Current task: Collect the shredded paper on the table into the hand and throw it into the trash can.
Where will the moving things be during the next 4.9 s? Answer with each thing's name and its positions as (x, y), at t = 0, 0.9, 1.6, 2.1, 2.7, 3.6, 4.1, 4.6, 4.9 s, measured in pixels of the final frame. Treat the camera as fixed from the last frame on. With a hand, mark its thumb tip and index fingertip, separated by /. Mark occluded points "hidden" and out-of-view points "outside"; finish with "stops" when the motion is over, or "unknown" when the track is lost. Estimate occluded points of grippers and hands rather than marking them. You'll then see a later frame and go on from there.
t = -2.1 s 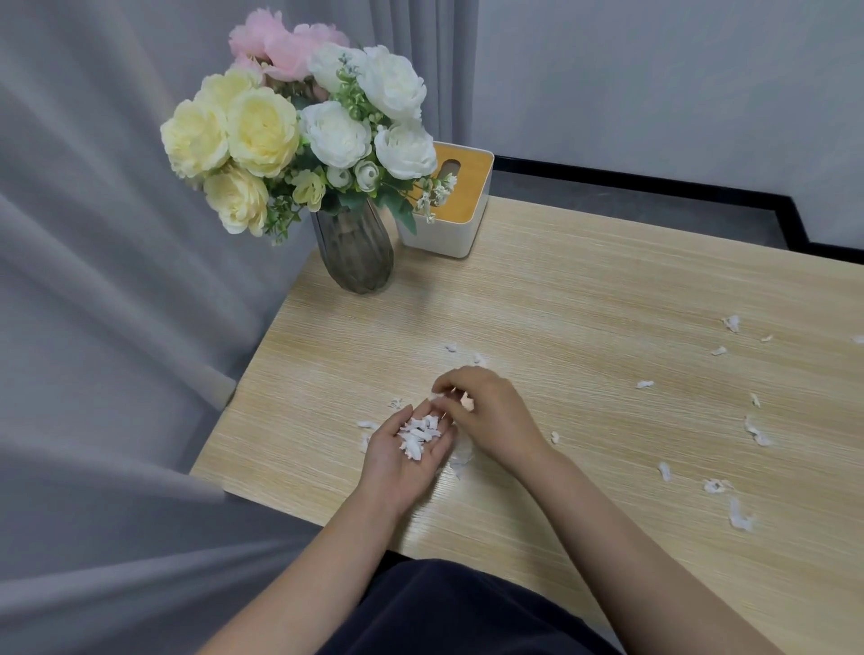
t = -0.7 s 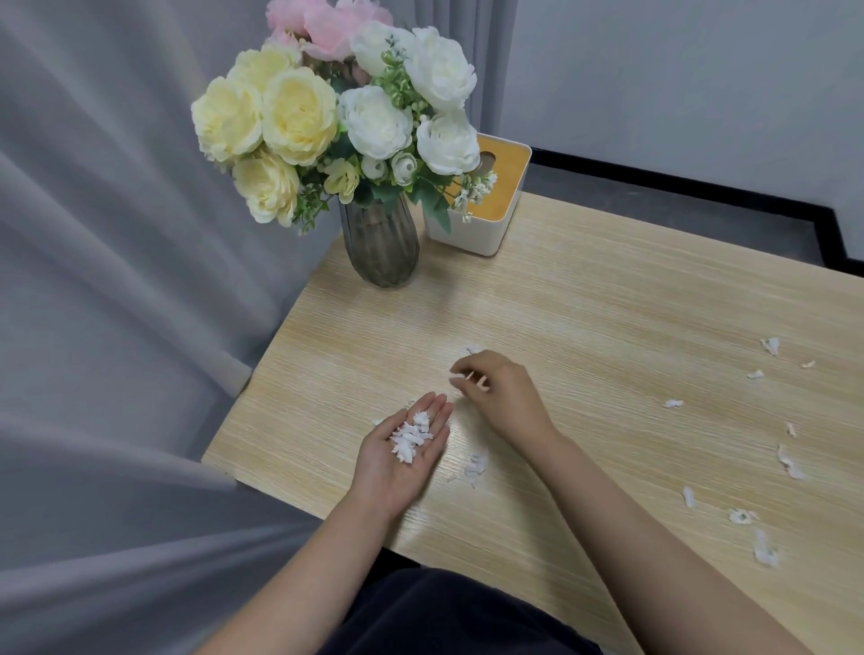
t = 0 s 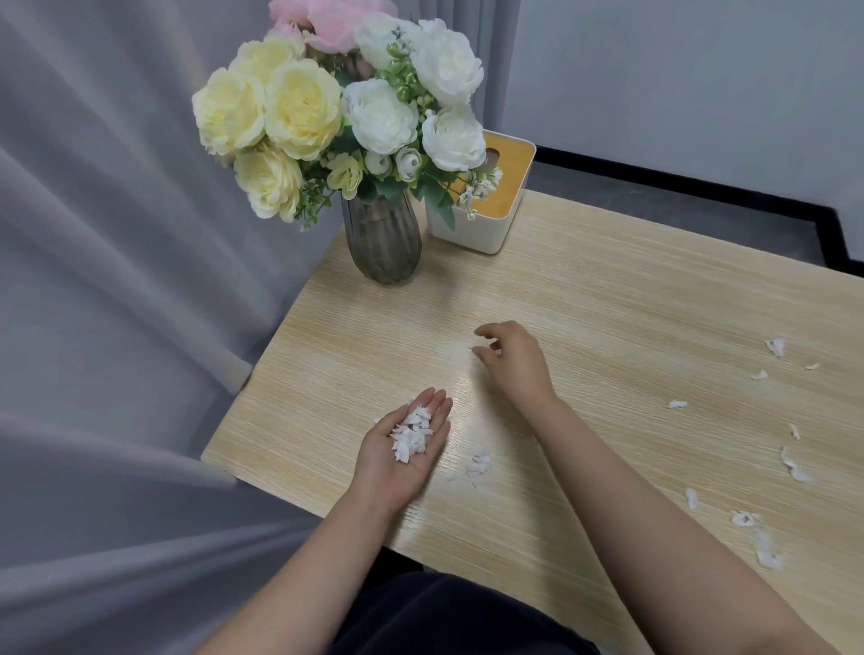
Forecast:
bunch of white paper shreds: (410, 435) (400, 454) (347, 471) (324, 483) (323, 484) (322, 484) (360, 467) (411, 461) (419, 444)
left hand: (417, 410)/(442, 395) (401, 430)/(422, 412) (357, 451)/(367, 422) (326, 471)/(343, 431) (341, 450)/(362, 424) (320, 464)/(340, 435) (359, 447)/(376, 432) (435, 430)/(448, 420) (425, 419)/(454, 403)
right hand: (476, 346)/(475, 330) (419, 438)/(413, 432) (430, 405)/(422, 386) (411, 400)/(408, 402) (327, 490)/(321, 484) (378, 439)/(375, 432) (373, 434)/(368, 431) (420, 443)/(406, 438) (532, 433)/(526, 423)

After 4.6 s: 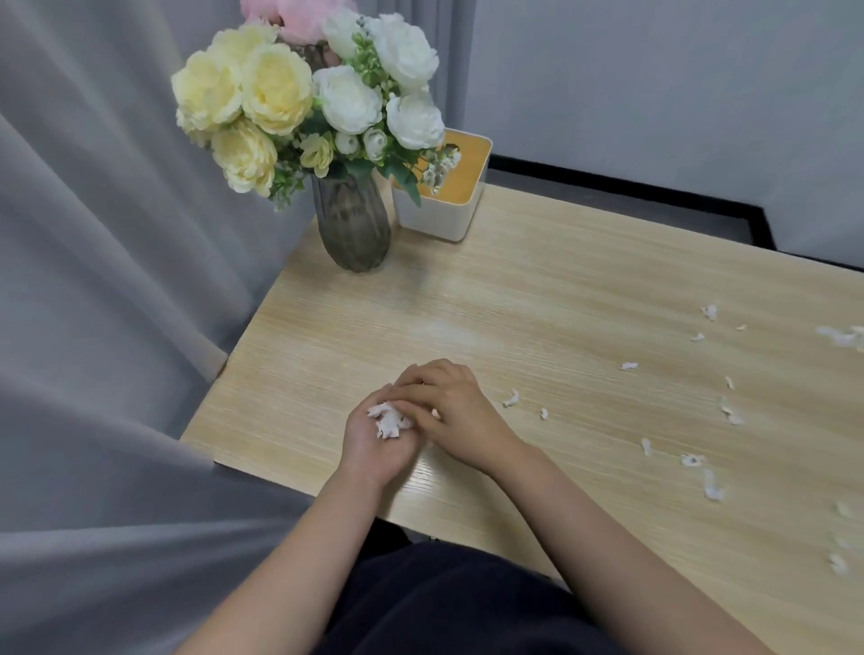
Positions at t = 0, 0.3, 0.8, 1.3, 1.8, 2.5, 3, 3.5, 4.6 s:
bunch of white paper shreds: (389, 420) (396, 409) (378, 421) (360, 433) (370, 433) (426, 413) (462, 402) stops
crumpled white paper scrap: (452, 430) (452, 430) (452, 434) (426, 448) hidden hidden hidden hidden hidden
left hand: (410, 390)/(421, 380) (401, 386)/(426, 369) (383, 397)/(412, 381) (365, 410)/(390, 388) (373, 413)/(399, 393) (434, 392)/(453, 382) (466, 381)/(494, 371) (459, 379)/(489, 368) (463, 375)/(490, 364)
right hand: (396, 399)/(383, 399) (501, 394)/(494, 386) (453, 433)/(453, 422) (425, 442)/(420, 428) (438, 411)/(440, 413) (446, 401)/(437, 396) (506, 375)/(499, 373) (541, 413)/(541, 410) (508, 363)/(505, 358)

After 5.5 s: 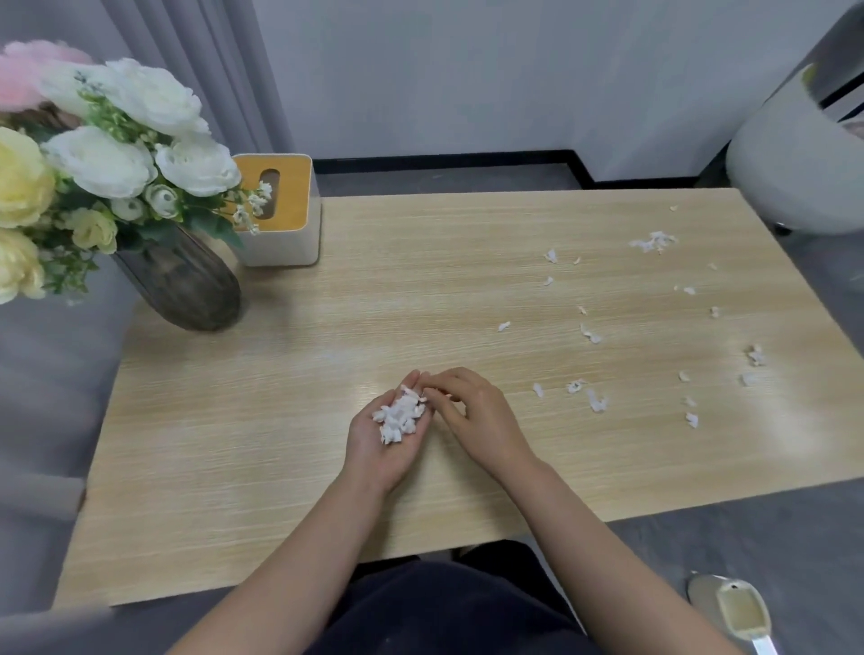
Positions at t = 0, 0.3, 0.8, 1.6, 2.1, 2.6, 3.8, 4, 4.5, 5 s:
bunch of white paper shreds: (400, 416) (431, 397) (496, 385) (547, 395) (545, 389) (545, 390) (540, 383) stops
curled white paper scrap: (575, 386) (575, 386) (575, 386) (575, 386) (575, 386) (575, 386) (575, 386) (574, 388) (565, 342) hidden
left hand: (400, 394)/(422, 375) (428, 383)/(453, 367) (509, 364)/(512, 352) (557, 369)/(559, 370) (536, 374)/(562, 355) (539, 373)/(560, 355) (541, 363)/(557, 345) (537, 365)/(557, 349) (538, 368)/(566, 349) (535, 365)/(559, 347)
right hand: (427, 390)/(416, 381) (510, 381)/(505, 374) (542, 385)/(538, 384) (547, 375)/(534, 377) (606, 353)/(597, 351) (595, 401)/(592, 405) (584, 360)/(574, 353) (575, 392)/(563, 382) (564, 344)/(560, 342) (572, 337)/(562, 328)

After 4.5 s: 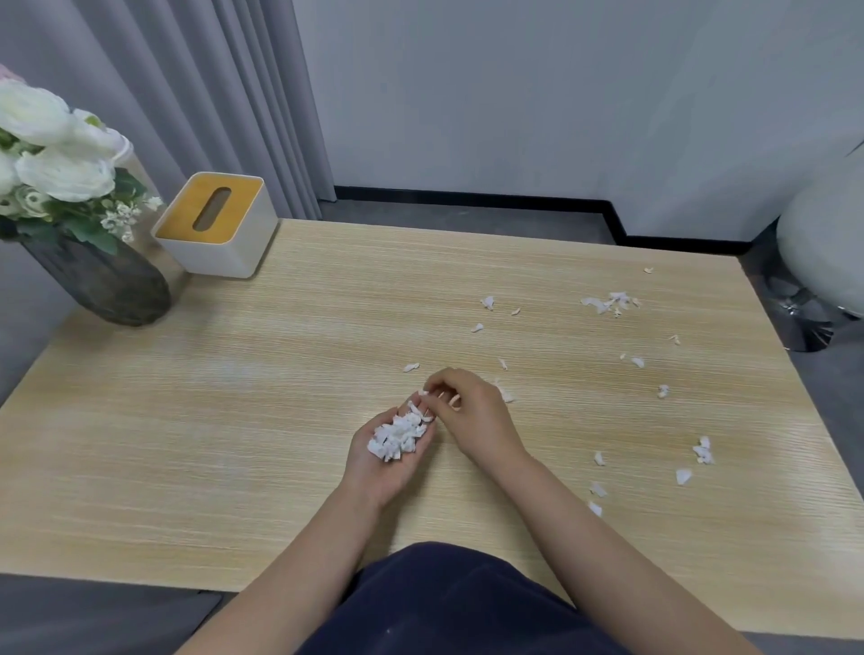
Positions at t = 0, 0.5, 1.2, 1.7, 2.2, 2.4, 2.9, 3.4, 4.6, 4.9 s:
bunch of white paper shreds: (398, 434) (400, 430) (396, 428) (399, 428) (406, 426) (396, 433) (406, 417) (405, 407) (392, 394) (435, 372)
left hand: (401, 416)/(429, 402) (403, 412)/(431, 398) (410, 413)/(428, 398) (414, 412)/(428, 396) (420, 406)/(433, 398) (423, 410)/(432, 398) (412, 401)/(430, 385) (411, 392)/(436, 376) (392, 378)/(416, 363) (437, 360)/(461, 342)
right hand: (424, 395)/(422, 392) (447, 389)/(443, 379) (500, 398)/(496, 401) (476, 435)/(471, 437) (435, 400)/(429, 396) (407, 424)/(400, 423) (433, 393)/(422, 384) (504, 366)/(505, 357) (442, 335)/(435, 336) (448, 340)/(442, 339)

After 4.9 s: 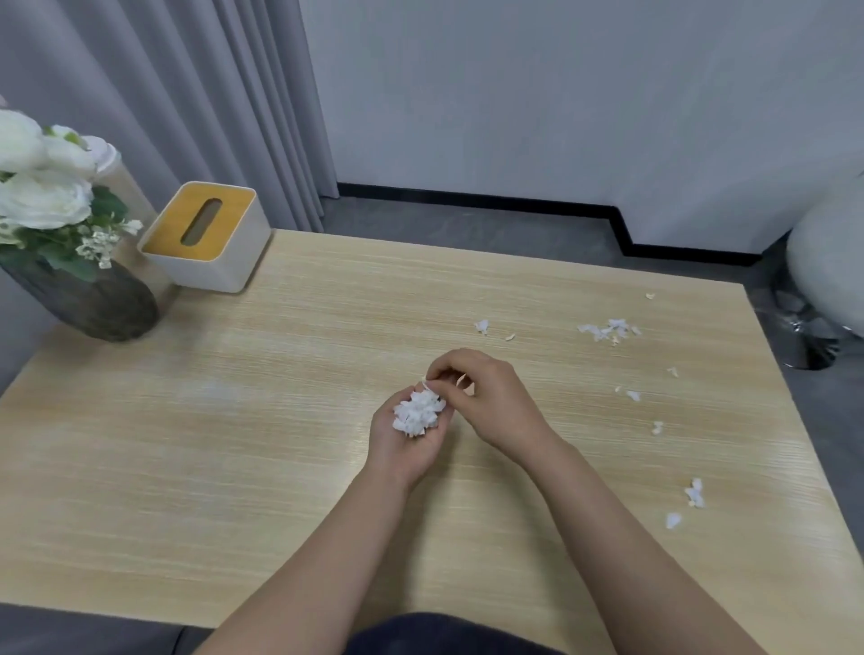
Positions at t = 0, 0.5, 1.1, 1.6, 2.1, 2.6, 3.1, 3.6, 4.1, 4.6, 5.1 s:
bunch of white paper shreds: (419, 412) (429, 388) (423, 362) (419, 351) (417, 354) (418, 357) (426, 366) (436, 359) (441, 362) (447, 361) (462, 364)
left hand: (423, 397)/(446, 384) (445, 375)/(464, 355) (427, 346)/(446, 329) (424, 335)/(443, 321) (420, 340)/(441, 326) (420, 342)/(442, 322) (431, 350)/(452, 330) (441, 344)/(459, 327) (442, 346)/(462, 334) (450, 342)/(472, 327) (467, 346)/(493, 329)
right hand: (432, 384)/(426, 384) (432, 415)/(424, 413) (508, 349)/(504, 346) (468, 355)/(469, 352) (488, 328)/(479, 330) (439, 355)/(428, 348) (436, 377)/(434, 362) (518, 343)/(515, 337) (515, 337)/(513, 340) (465, 358)/(457, 360) (485, 359)/(474, 357)

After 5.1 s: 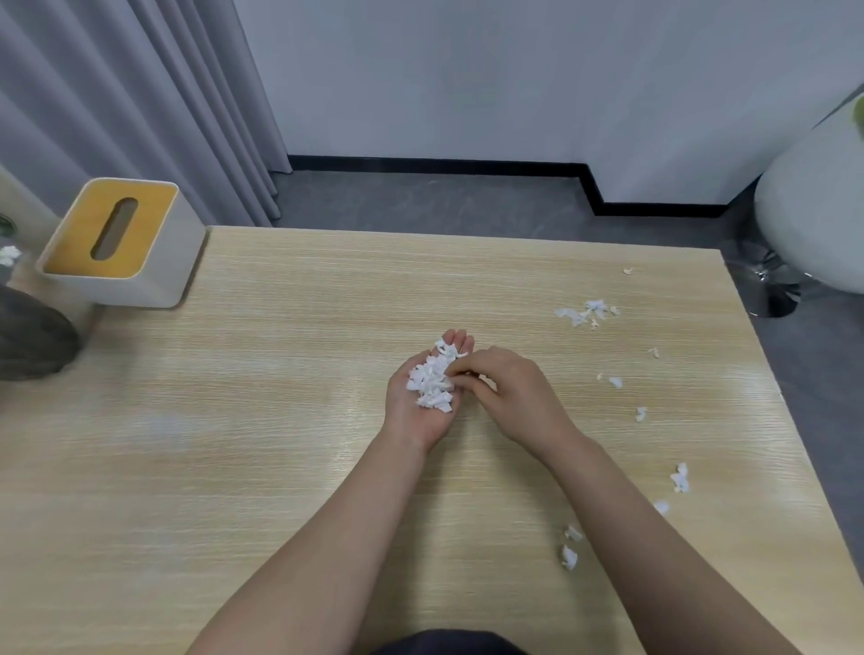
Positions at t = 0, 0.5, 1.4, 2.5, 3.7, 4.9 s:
bunch of white paper shreds: (433, 377) (488, 375) (589, 327) (569, 353) (584, 369) (577, 357)
tiny white paper scrap: (628, 270) (628, 270) (628, 270) (607, 313) hidden hidden
tiny white paper scrap: (655, 352) (655, 352) (655, 352) hidden (643, 337) hidden
left hand: (437, 355)/(464, 336) (488, 354)/(514, 336) (587, 310)/(608, 290) (565, 335)/(589, 320) (585, 351)/(598, 340) (577, 337)/(597, 324)
right hand: (457, 374)/(445, 372) (558, 359)/(551, 356) (654, 283)/(649, 273) (610, 321)/(609, 309) (647, 340)/(639, 336) (594, 313)/(587, 301)

